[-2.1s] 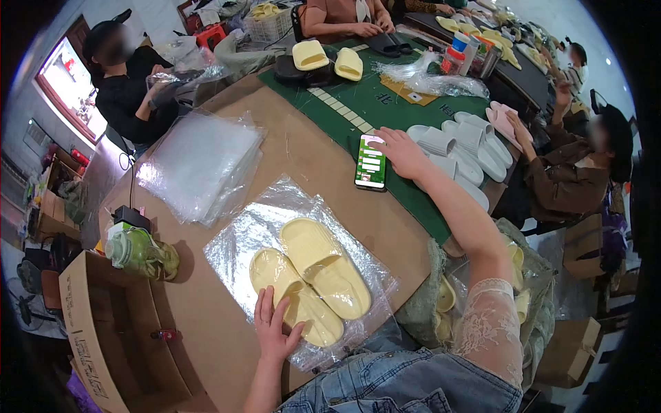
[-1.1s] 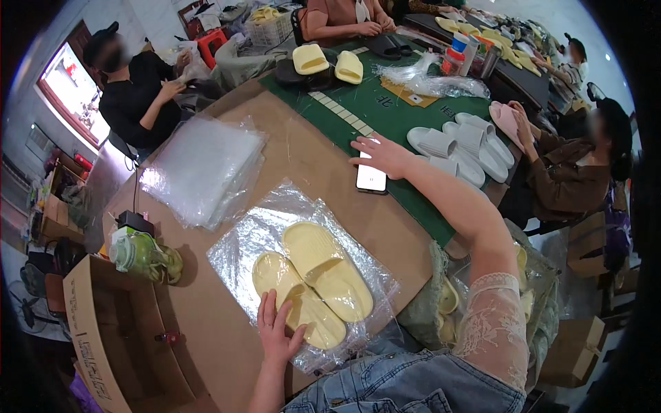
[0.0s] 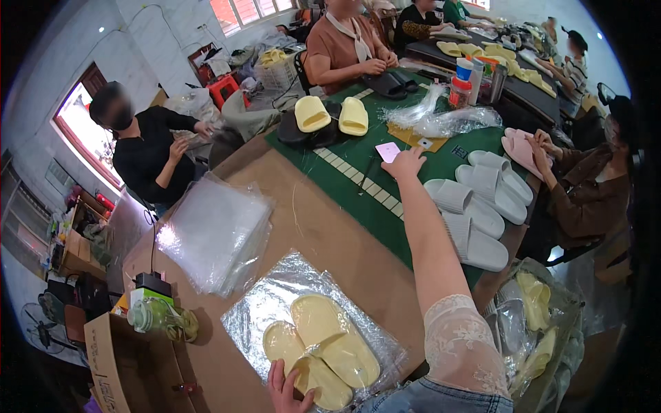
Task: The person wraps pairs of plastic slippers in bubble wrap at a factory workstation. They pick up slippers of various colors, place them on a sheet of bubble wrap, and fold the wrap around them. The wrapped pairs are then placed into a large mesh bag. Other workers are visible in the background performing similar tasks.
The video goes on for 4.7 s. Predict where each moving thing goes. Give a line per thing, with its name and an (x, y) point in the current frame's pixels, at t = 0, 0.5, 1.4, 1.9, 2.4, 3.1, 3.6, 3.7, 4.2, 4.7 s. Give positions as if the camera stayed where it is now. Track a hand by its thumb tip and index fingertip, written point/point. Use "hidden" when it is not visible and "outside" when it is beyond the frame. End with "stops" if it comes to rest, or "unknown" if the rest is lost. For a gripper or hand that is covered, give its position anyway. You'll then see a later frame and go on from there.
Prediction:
bagged pair of yellow slippers: (320, 351) (320, 351) (315, 362) (390, 375) (531, 358) (523, 384) stops
pair of light gray slippers: (465, 224) (465, 224) (465, 224) (465, 224) (465, 224) (465, 224) (442, 247) (448, 277) (450, 291) (407, 383)
left hand: (315, 389)/(298, 370) (315, 385)/(297, 368) (307, 378)/(286, 355) (298, 365)/(275, 347) (305, 365)/(287, 345) (307, 371)/(285, 354) (305, 368)/(281, 353) (308, 368)/(286, 353) (334, 395)/(319, 372) (315, 375)/(315, 365)
right hand: (382, 170)/(406, 157) (474, 222)/(476, 204) (315, 348)/(331, 329) (391, 343)/(401, 337) (539, 340)/(540, 341) (478, 260)/(485, 245) (442, 239)/(449, 230) (450, 269)/(460, 259) (458, 291)/(463, 285) (418, 382)/(410, 367)

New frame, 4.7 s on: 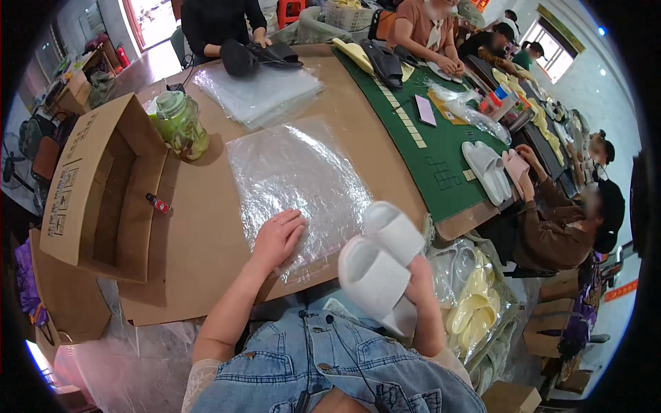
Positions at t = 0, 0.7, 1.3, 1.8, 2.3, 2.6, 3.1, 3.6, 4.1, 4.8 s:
pair of light gray slippers: (384, 263) (321, 220) (317, 195) (314, 195) (309, 193) (349, 216) (494, 306) (474, 309) (468, 310) (529, 304)
clear plastic bag: (299, 196) (311, 202) (308, 199) (305, 200) (303, 199) (347, 213) (485, 307) (467, 312) (460, 313) (455, 306)
left hand: (300, 229)/(303, 220) (332, 257)/(343, 239) (308, 267)/(313, 233) (288, 213)/(272, 186) (285, 213)/(271, 186) (268, 213)/(257, 189) (271, 214)/(262, 190) (268, 215)/(260, 190) (273, 219)/(262, 193) (275, 218)/(263, 193)
right hand: (391, 269)/(390, 250) (327, 224)/(332, 218) (327, 243)/(328, 219) (324, 212)/(336, 198) (312, 190)/(325, 186) (343, 216)/(354, 213) (492, 298)/(497, 301) (459, 318)/(457, 323) (452, 323)/(451, 328) (588, 195)/(576, 178)

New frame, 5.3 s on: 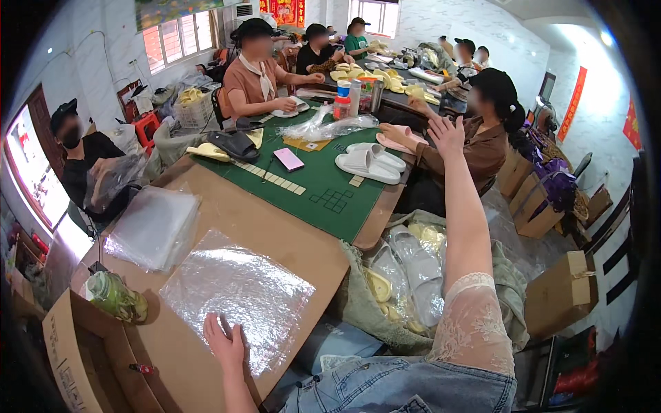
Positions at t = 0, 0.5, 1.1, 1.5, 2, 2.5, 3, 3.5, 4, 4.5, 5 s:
right hand: (460, 115)/(440, 114) (420, 122)/(408, 130) (400, 139)/(390, 147) (341, 193)/(339, 200) (314, 244)/(318, 240) (317, 243)/(320, 242) (317, 240)/(319, 240) (330, 210)/(328, 214) (367, 174)/(363, 180) (407, 160)/(398, 164) (403, 146)/(398, 149)

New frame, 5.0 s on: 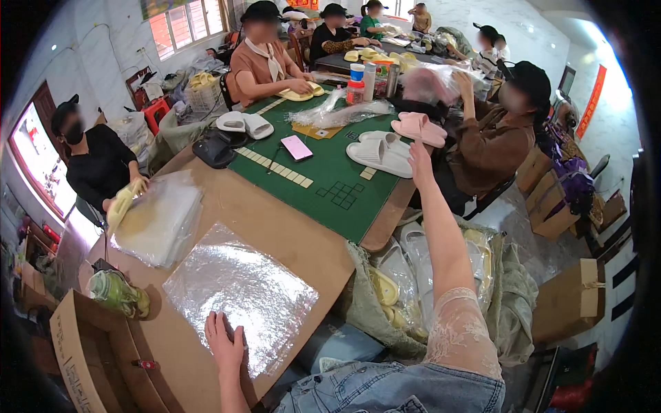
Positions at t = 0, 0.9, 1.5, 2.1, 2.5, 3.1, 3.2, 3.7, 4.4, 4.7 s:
stack of clear plastic bags: (439, 83) (439, 83) (394, 180) (175, 210) (190, 298) (237, 298) stops
pair of light gray slippers: (382, 153) (382, 153) (382, 153) (382, 153) (382, 153) (382, 153) (382, 153) (382, 153) (382, 153) (348, 206)
left hand: (239, 330)/(220, 315) (238, 329)/(221, 315) (241, 326)/(222, 312) (277, 353)/(272, 338) (159, 336)/(190, 297) (203, 324)/(189, 319) (203, 319)/(183, 317) (199, 331)/(171, 323) (221, 301)/(201, 287) (221, 300)/(201, 289)
right hand: (420, 137)/(415, 140) (463, 209)/(442, 195) (441, 155)/(430, 153) (230, 109)/(208, 114) (249, 284)/(242, 279) (288, 289)/(287, 279) (280, 251)/(286, 234) (254, 256)/(259, 231) (233, 237)/(235, 217) (325, 200)/(322, 181)

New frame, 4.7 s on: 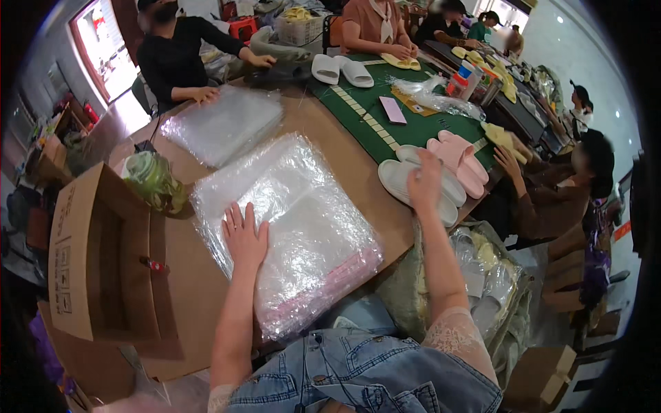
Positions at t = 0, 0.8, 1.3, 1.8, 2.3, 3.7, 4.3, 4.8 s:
pair of light gray slippers: (421, 186) (406, 227) (358, 308) (339, 276) (304, 222) (315, 223) stops
clear plastic bag: hidden (285, 232) (287, 232) (301, 240) (301, 233) (308, 228) stops
large green woven sack: (465, 289) (465, 289) (465, 289) (465, 289) (465, 289) (465, 289) (450, 292) (461, 284)
left hand: (265, 224)/(249, 205) (308, 285)/(297, 255) (297, 247)/(295, 231) (326, 264)/(322, 239) (338, 296)/(336, 265) (403, 352)/(423, 332) (397, 343)/(396, 341) (393, 347)/(399, 340)
right hand: (411, 170)/(415, 152) (414, 213)/(421, 214) (391, 289)/(379, 273) (349, 257)/(355, 251) (297, 214)/(304, 205) (500, 257)/(509, 247) (478, 241)/(481, 236) (488, 234)/(494, 221)

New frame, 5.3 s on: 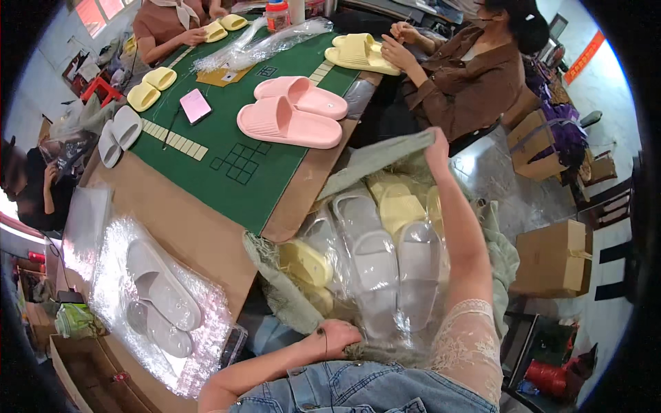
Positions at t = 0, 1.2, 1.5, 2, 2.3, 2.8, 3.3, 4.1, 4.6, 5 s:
large green woven sack: (380, 253) (372, 260) (375, 255) (370, 251) (371, 256) (377, 255) (382, 266) (366, 269) (379, 304) (385, 278)
left hand: (347, 351)/(357, 340) (346, 343)/(354, 333) (342, 346)/(356, 337) (333, 346)/(350, 338) (327, 346)/(359, 328) (376, 352)/(393, 341) (371, 361)/(381, 347) (363, 380)/(390, 372) (372, 397)/(418, 388) (367, 373)/(399, 359)
right hand: (426, 139)/(428, 129) (412, 173)/(413, 165) (426, 150)/(425, 149) (418, 144)/(416, 137) (440, 166)/(445, 142) (445, 204)/(453, 197) (503, 183)/(505, 176) (462, 220)/(468, 222) (420, 329)/(429, 313) (449, 345)/(450, 338)

